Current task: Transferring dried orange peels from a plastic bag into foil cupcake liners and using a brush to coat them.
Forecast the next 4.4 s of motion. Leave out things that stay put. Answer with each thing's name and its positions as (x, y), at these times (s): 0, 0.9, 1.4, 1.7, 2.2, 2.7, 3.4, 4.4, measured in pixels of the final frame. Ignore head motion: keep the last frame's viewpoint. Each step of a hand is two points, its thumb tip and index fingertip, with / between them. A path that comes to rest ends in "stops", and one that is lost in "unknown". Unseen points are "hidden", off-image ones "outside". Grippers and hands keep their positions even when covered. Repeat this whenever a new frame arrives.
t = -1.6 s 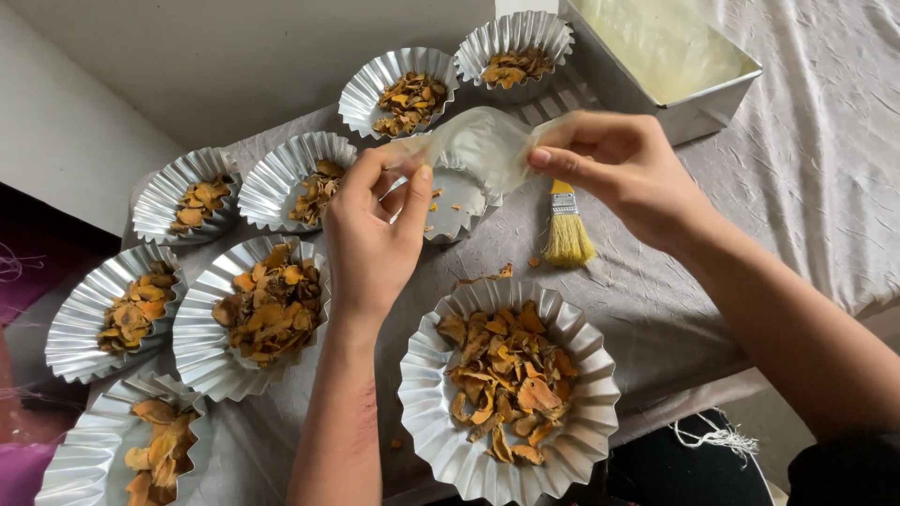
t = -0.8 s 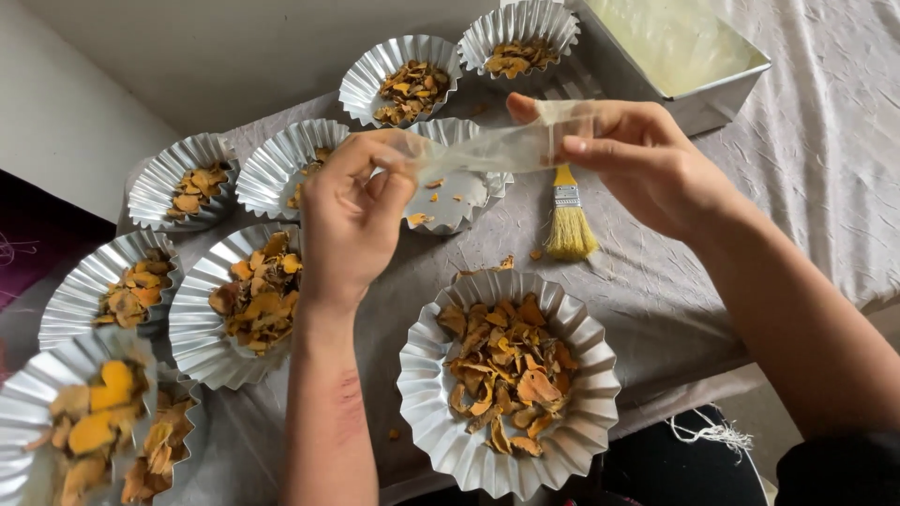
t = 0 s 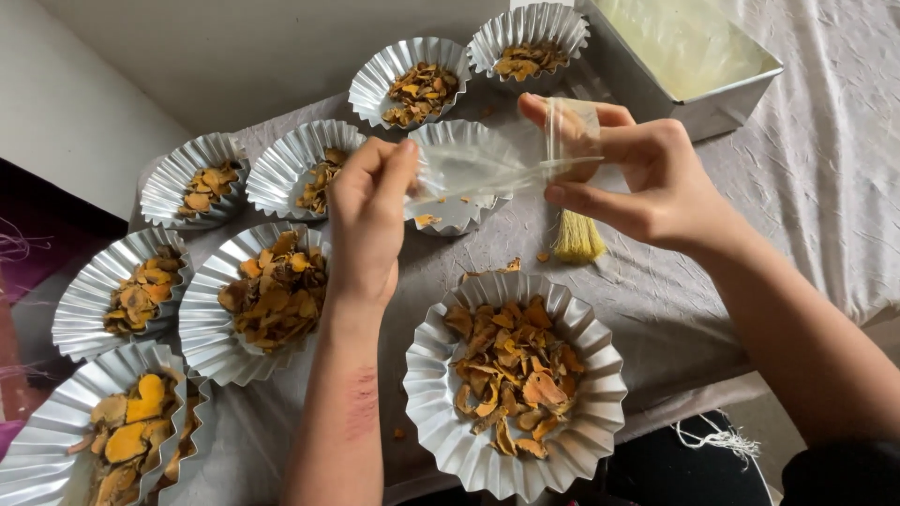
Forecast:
small clear plastic zip bag: (503, 166) (481, 143) (479, 191) (469, 211) (456, 236) (485, 253) (500, 223) (473, 257)
large fluted foil cup: (513, 387) (513, 387) (513, 387) (513, 387) (521, 363) (554, 288) stops
bunch of dried orange peels: (513, 375) (513, 375) (513, 375) (513, 375) (515, 353) (546, 256) (552, 205) (551, 301)
left hand: (413, 153)/(416, 188) (370, 134)/(394, 169) (526, 267)/(437, 99) (521, 280)/(468, 145) (507, 293)/(457, 182) (518, 327)/(496, 194) (546, 269)/(512, 167) (502, 323)/(477, 195)
right hand: (549, 200)/(546, 190) (539, 193)/(506, 165) (518, 282)/(488, 241) (524, 270)/(483, 237) (567, 356)/(496, 330) (551, 256)/(533, 232) (548, 231)/(530, 191) (553, 326)/(515, 293)

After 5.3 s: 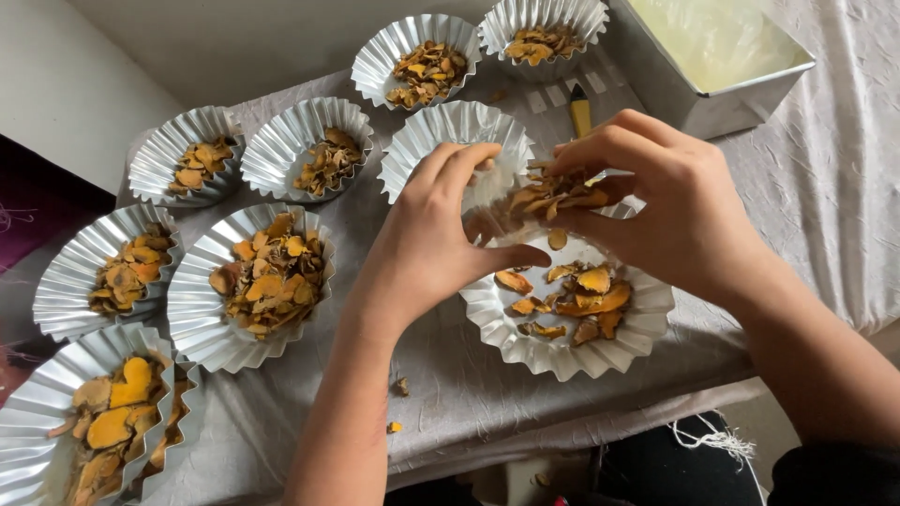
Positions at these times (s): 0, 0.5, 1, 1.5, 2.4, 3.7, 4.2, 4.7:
small clear plastic zip bag: (495, 204) (500, 208) (503, 213) (503, 208) (481, 197) (522, 215) (525, 216) (514, 215)
bunch of dried orange peels: (555, 193) (537, 197) (525, 218) (496, 223) (473, 216) (509, 231) (516, 230) (503, 227)
left hand: (542, 262)/(500, 149) (552, 254)/(510, 149) (556, 250)/(522, 159) (559, 249)/(515, 150) (540, 218)/(493, 137) (580, 257)/(541, 166) (583, 249)/(540, 174) (573, 237)/(538, 162)
right hand: (544, 226)/(552, 176) (566, 194)/(538, 153) (544, 216)/(549, 188) (561, 199)/(547, 172) (536, 286)/(526, 254) (572, 180)/(575, 169) (589, 193)/(570, 142) (611, 199)/(548, 102)

